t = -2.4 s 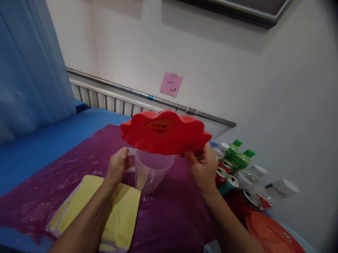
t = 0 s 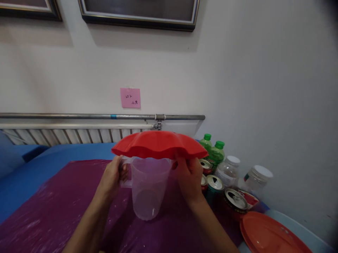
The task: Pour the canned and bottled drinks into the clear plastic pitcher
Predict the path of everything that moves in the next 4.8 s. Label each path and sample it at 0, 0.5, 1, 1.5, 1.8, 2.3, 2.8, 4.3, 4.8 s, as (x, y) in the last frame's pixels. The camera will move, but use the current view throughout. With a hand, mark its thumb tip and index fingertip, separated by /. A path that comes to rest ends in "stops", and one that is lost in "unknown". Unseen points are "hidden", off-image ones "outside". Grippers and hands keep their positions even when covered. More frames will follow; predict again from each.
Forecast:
red scalloped plastic plate: (160, 145) (153, 153) (153, 151) (150, 152) (149, 152) (149, 155) (149, 153) (152, 156) (152, 165)
left hand: (124, 153)/(122, 170) (126, 159)/(123, 168) (127, 162)/(122, 169) (127, 160)/(122, 172) (126, 161)/(122, 171) (127, 160)/(122, 171) (127, 159)/(123, 169) (128, 160)/(125, 169) (129, 164)/(127, 165)
right hand: (178, 152)/(175, 160) (171, 154)/(169, 162) (169, 156)/(169, 161) (168, 157)/(168, 163) (167, 157)/(167, 163) (168, 156)/(166, 163) (168, 155)/(167, 162) (170, 155)/(167, 157) (173, 156)/(169, 155)

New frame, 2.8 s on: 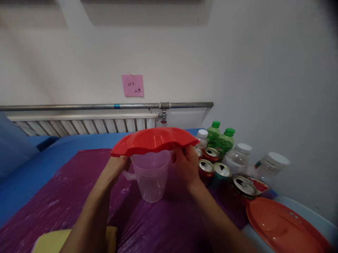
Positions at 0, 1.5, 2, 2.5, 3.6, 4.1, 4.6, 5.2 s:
red scalloped plastic plate: (155, 141) (158, 144) (159, 153) (169, 134) outside (184, 252) stops
yellow cloth: (61, 240) (61, 240) (61, 240) (61, 240) (61, 240) outside outside hidden
left hand: (133, 147)/(130, 156) (134, 148)/(131, 156) (135, 151)/(133, 153) (127, 152)/(134, 159) (119, 164)/(119, 158) outside outside unknown
right hand: (175, 142)/(174, 149) (177, 142)/(173, 144) (180, 143)/(176, 142) (182, 139)/(185, 143) outside unknown

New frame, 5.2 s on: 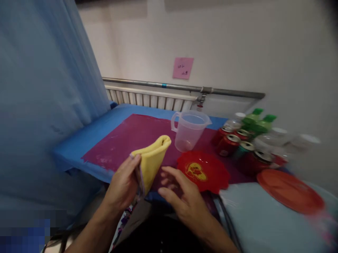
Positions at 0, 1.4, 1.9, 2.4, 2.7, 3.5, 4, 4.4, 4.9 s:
yellow cloth: (151, 163) hidden hidden (171, 179) (166, 175) (135, 169) (139, 167) (135, 168) (133, 168)

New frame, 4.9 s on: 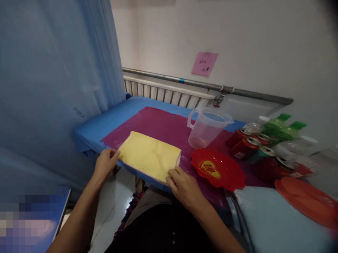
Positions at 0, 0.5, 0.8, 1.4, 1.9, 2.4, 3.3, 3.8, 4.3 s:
yellow cloth: (149, 156) (149, 156) (151, 156) (160, 161) (163, 159) (160, 163) (158, 162) (160, 162) (177, 184)
left hand: (119, 153)/(117, 154) (124, 154)/(120, 157) (129, 146)/(125, 149) (152, 159)/(151, 158) (158, 169)/(157, 167) (163, 141)/(159, 140) (164, 139)/(162, 138) (173, 148)/(171, 146) (158, 191)/(165, 179)
right hand: (167, 178)/(167, 180) (167, 178)/(165, 180) (168, 178)/(166, 181) (178, 178)/(175, 180) (174, 177)/(169, 175) (185, 186)/(175, 177) (186, 186)/(176, 179) (189, 176)/(187, 163) (192, 171)/(188, 166)

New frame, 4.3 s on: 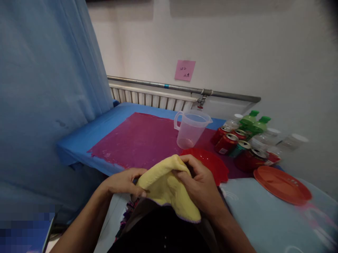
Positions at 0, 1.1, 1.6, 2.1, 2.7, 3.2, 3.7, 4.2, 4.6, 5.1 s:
yellow cloth: (169, 186) (141, 157) (137, 160) (131, 159) stops
red can with yellow characters: (227, 143) (227, 143) (227, 143) (227, 143) (227, 143) (225, 143) (231, 128) (199, 97) (185, 103) (188, 108)
left hand: (146, 196)/(153, 183) (127, 149)/(128, 140) (140, 155)/(140, 149) unknown
right hand: (175, 172)/(171, 167) (153, 175)/(148, 169) (150, 182)/(147, 173) (185, 187)/(181, 178) (235, 151)/(239, 141) (225, 138)/(229, 131) (229, 126)/(232, 115) (200, 89)/(209, 78) (209, 96)/(215, 92) (212, 115)/(212, 114)

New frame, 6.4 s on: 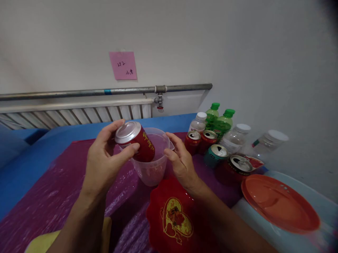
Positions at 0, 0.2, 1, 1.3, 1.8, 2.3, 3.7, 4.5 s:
red can with yellow characters: (136, 142) (134, 141) (130, 139) (130, 138) (129, 138) (129, 137) (111, 132) (94, 125)
left hand: (138, 143)/(123, 122) (135, 142)/(120, 121) (128, 139)/(113, 119) (128, 140)/(111, 119) (128, 140)/(113, 118) (128, 140)/(113, 118) (102, 140)/(94, 117) (105, 136)/(95, 127)

